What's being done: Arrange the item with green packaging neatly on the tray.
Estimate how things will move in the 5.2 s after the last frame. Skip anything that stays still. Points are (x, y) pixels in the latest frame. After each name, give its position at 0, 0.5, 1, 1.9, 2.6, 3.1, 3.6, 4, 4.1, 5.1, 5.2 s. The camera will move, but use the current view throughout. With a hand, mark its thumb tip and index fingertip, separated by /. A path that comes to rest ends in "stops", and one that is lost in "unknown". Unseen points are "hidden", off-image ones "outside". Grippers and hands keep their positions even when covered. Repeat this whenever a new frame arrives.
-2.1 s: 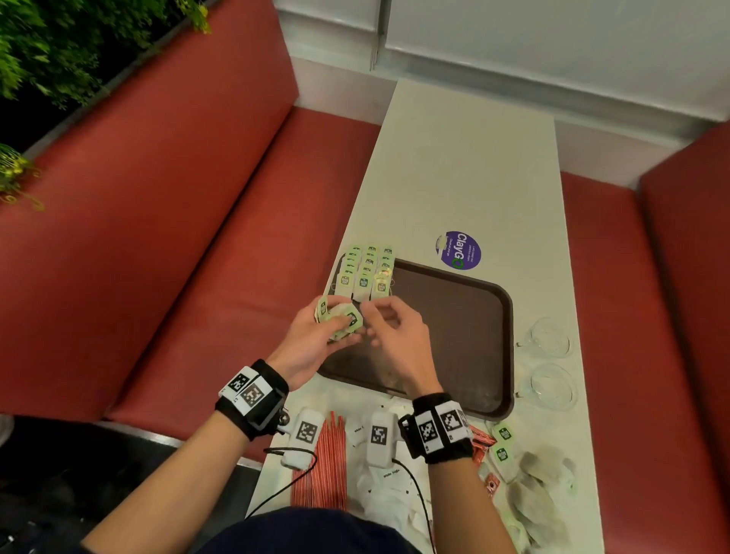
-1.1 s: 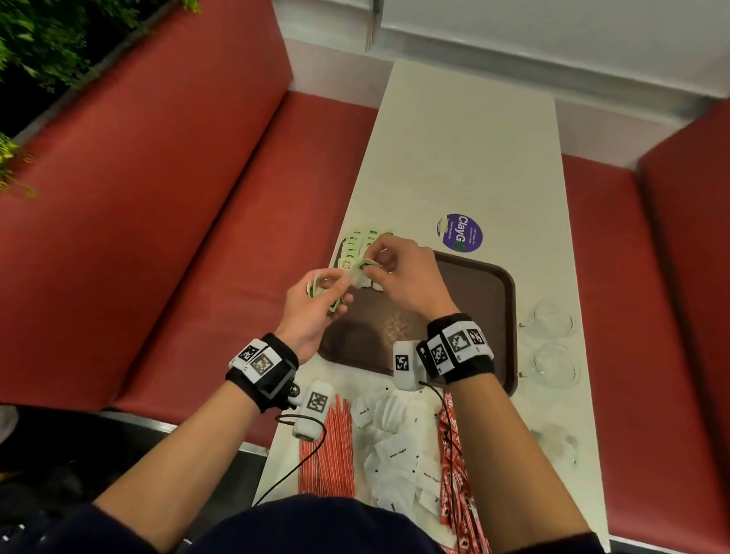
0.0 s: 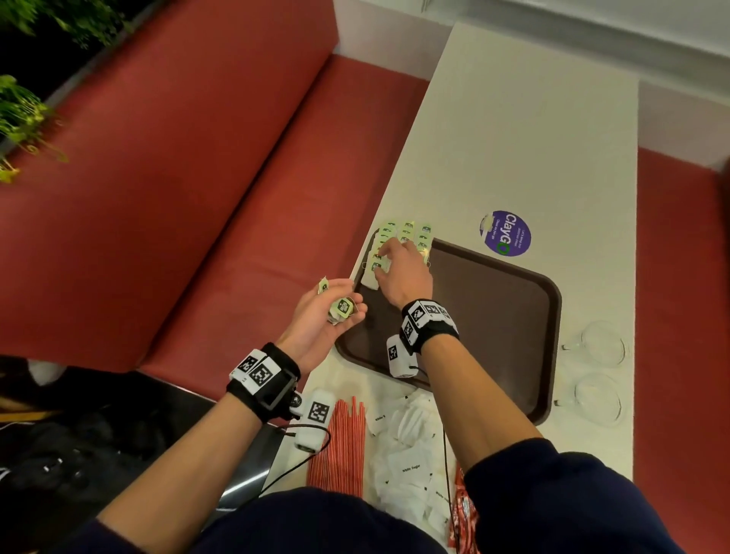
small bunch of green-tagged tea bags: (338, 306) (349, 306) (364, 322) (351, 313) (329, 312) (325, 309) (327, 313) (341, 313) (349, 315) (361, 323) (364, 299)
green-tagged tea bag: hidden hidden (378, 341) (395, 306) (392, 283) (392, 280) stops
left hand: (350, 287)/(354, 284) (362, 301)/(364, 287) (385, 320)/(385, 312) (387, 315)/(382, 309) (336, 307)/(336, 287) (331, 305)/(333, 284) (335, 304)/(335, 287) (347, 316)/(341, 296) (357, 312)/(347, 296) (363, 320)/(372, 320) (366, 305)/(374, 305)
right hand: (378, 267)/(382, 254) (387, 284)/(385, 284) (387, 328)/(388, 333) (405, 304)/(410, 299) (402, 274)/(397, 269) (398, 269)/(401, 258) (371, 287)/(389, 278) (384, 277)/(387, 278) (388, 276)/(385, 279) (455, 306)/(462, 297) (447, 300)/(452, 291)

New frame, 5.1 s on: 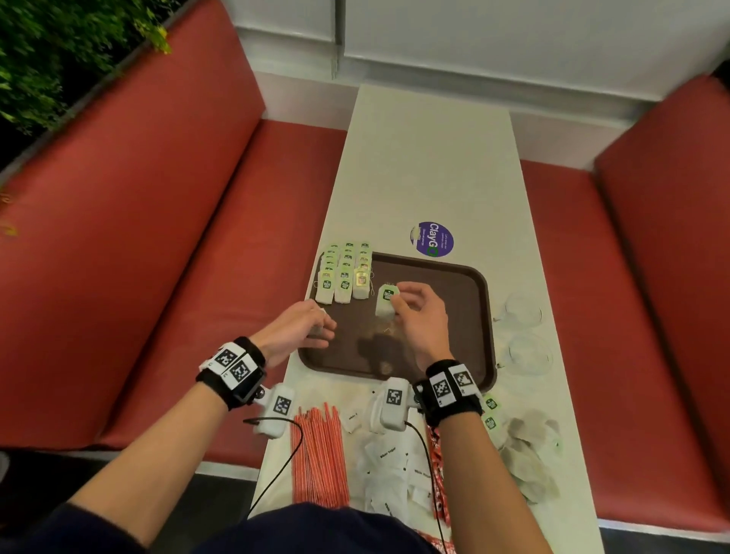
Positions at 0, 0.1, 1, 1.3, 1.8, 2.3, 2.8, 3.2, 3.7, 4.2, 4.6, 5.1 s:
small bunch of green-tagged tea bags: (318, 328) (318, 307) (324, 300) stops
green-tagged tea bag: (387, 300) (381, 298) (361, 293) stops
left hand: (319, 324)/(327, 323) (320, 312)/(327, 311) (320, 299)/(320, 291) (321, 300)/(320, 280) (323, 308)/(330, 295) (337, 306)/(341, 291) (392, 399)/(398, 398) (473, 463)/(467, 463) (490, 413)/(509, 405) (492, 420)/(497, 413) (512, 426)/(510, 433) (551, 404)/(530, 442)
right hand: (394, 296)/(398, 288) (388, 294)/(391, 286) (367, 286)/(369, 283) (367, 286)/(371, 281) (361, 297)/(365, 286) (368, 284)/(373, 278) (469, 381)/(469, 378) (523, 469)/(559, 480) (530, 465)/(534, 465) (530, 458)/(540, 467) (544, 446)/(557, 451) (523, 432)/(533, 421)

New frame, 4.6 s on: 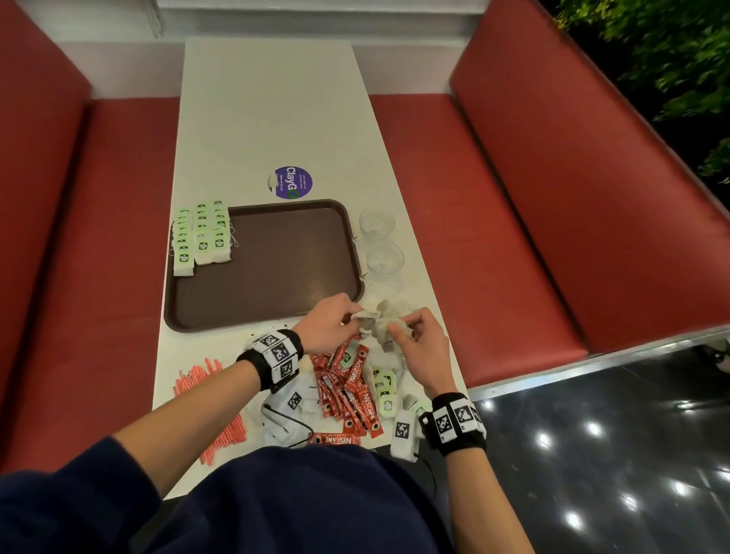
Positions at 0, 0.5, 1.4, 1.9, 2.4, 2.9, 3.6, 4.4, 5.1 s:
bunch of green-tagged tea bags: (378, 320) (371, 319) (290, 292) (180, 292) (131, 287) (137, 287) (141, 281) (149, 283) (166, 264)
green-tagged tea bag: hidden hidden (299, 315) (249, 275) (201, 266) (195, 260) stops
green-tagged tea bag: hidden hidden hidden hidden hidden hidden hidden (186, 243) (186, 258)
left hand: (363, 318)/(366, 325) (376, 286)/(382, 326) (291, 273)/(305, 284) (181, 274)/(198, 288) (130, 268)/(153, 282) (135, 270)/(158, 283) (143, 263)/(163, 276) (151, 267)/(170, 266) (181, 251)/(186, 258)
right hand: (391, 325)/(402, 326) (369, 318)/(374, 307) (300, 316)/(304, 309) (247, 275)/(254, 265) (202, 262)/(205, 258) (199, 257)/(202, 252) (181, 252)/(181, 250) (202, 240)/(200, 241) (204, 267)/(200, 262)

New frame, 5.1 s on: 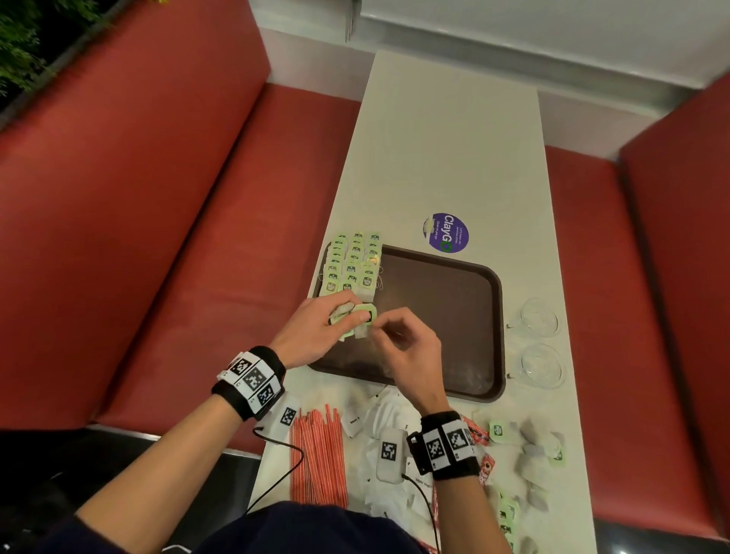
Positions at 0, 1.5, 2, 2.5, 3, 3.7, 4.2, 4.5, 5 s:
bunch of green-tagged tea bags: (343, 319) hidden hidden (329, 335) (326, 345) (323, 336) (320, 333) (330, 328) (324, 327)
green-tagged tea bag: (364, 319) (366, 299) stops
green-tagged tea bag: hidden hidden hidden (337, 334) (359, 343) (358, 328) (365, 318) (368, 317) (370, 307)
left hand: (364, 311)/(362, 316) (343, 302)/(338, 285) (347, 298)/(339, 282) (335, 303)/(348, 318) (353, 335)/(347, 338) (352, 333)/(349, 330) (346, 328)/(338, 324) (357, 323)/(360, 324) (352, 316)/(352, 315)
right hand: (377, 332)/(377, 328) (357, 301)/(362, 294) (360, 297)/(367, 291) (357, 328)/(354, 330) (370, 332)/(363, 329) (372, 331)/(378, 331) (385, 314)/(379, 312) (370, 323)/(378, 317) (375, 309)/(375, 300)

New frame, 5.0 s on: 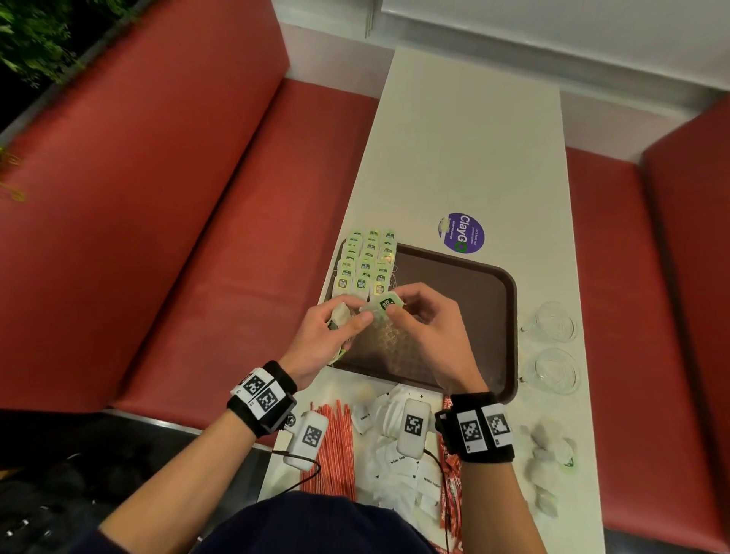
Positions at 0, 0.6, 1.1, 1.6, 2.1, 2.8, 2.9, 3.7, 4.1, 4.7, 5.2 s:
bunch of green-tagged tea bags: (339, 323) (298, 332) (303, 332) (314, 328) (322, 340) (319, 338) (314, 339) (310, 330) (316, 328) (329, 322) (337, 335)
green-tagged tea bag: (386, 305) (342, 308) (340, 298) stops
green-tagged tea bag: hidden hidden hidden (322, 316) (348, 316) (373, 291) (372, 296) (359, 296) stops
left hand: (367, 314)/(368, 313) (311, 308)/(314, 320) (310, 308)/(318, 310) (316, 313)/(321, 308) (333, 308)/(344, 304) (328, 307)/(332, 312) (318, 307)/(326, 316) (312, 311)/(325, 308) (312, 325)/(325, 304) (326, 327)/(332, 299) (345, 309)/(363, 320)
right hand: (391, 308)/(391, 298) (345, 303)/(346, 301) (342, 292)/(347, 282) (346, 292)/(348, 304) (357, 314)/(358, 316) (372, 294)/(372, 289) (370, 299)/(369, 294) (362, 291)/(360, 283) (361, 294)/(359, 288) (346, 303)/(348, 300) (354, 328)/(365, 323)

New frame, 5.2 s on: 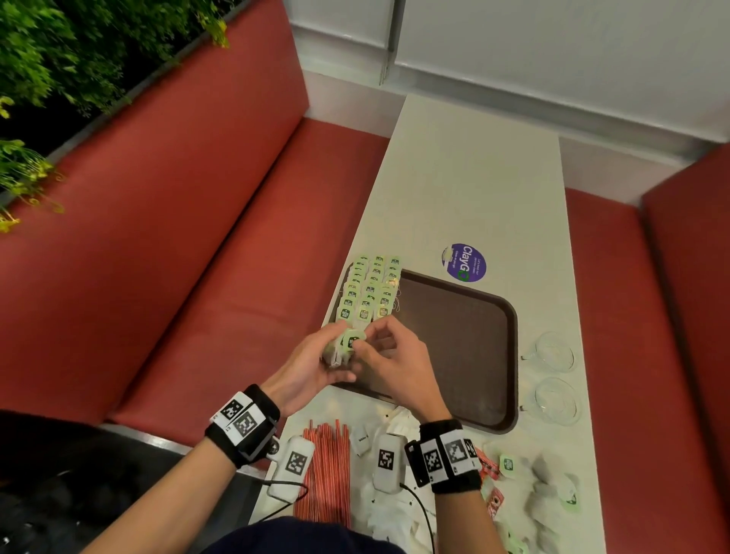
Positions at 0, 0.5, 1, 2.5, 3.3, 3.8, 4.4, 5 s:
bunch of green-tagged tea bags: (340, 350) (347, 347) (338, 346) (325, 340) (341, 359) (313, 342) (301, 338) (305, 335)
green-tagged tea bag: (354, 342) (369, 335) (382, 324) (381, 324) hidden hidden hidden hidden
green-tagged tea bag: hidden hidden (337, 340) (320, 332) (357, 331) (347, 310) (340, 330) hidden
left hand: (349, 324)/(366, 336) (366, 338)/(373, 336) (345, 349)/(351, 335) (333, 336)/(335, 328) (353, 349)/(350, 347) (319, 341)/(317, 338) (303, 336)/(303, 335) (323, 331)/(322, 325)
right hand: (357, 343)/(367, 339) (377, 339)/(383, 333) (390, 327)/(394, 322) (371, 337)/(382, 323) (364, 326)/(368, 325) (357, 301)/(357, 301) (346, 321)/(341, 317) (334, 300)/(334, 321)

